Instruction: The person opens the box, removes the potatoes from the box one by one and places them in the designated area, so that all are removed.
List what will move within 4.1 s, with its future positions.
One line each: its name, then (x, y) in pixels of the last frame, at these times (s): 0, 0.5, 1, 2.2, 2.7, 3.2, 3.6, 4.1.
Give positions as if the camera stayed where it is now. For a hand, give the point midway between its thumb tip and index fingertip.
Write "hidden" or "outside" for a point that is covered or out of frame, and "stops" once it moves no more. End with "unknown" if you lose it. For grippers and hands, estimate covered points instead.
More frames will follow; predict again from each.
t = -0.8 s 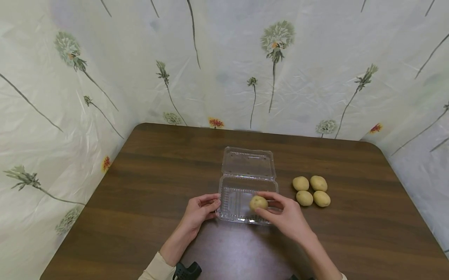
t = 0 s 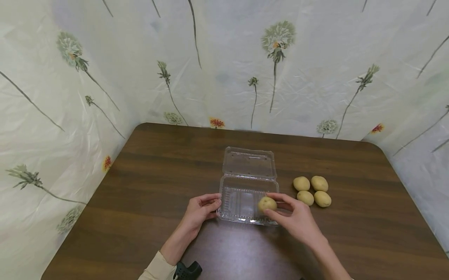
small yellow potato: (267, 205) (274, 206) (281, 207) (296, 211) (304, 212) (310, 214) (315, 213) (317, 214)
right hand: (273, 201) (280, 201) (287, 201) (302, 204) (310, 206) (316, 206) (320, 206) (321, 207)

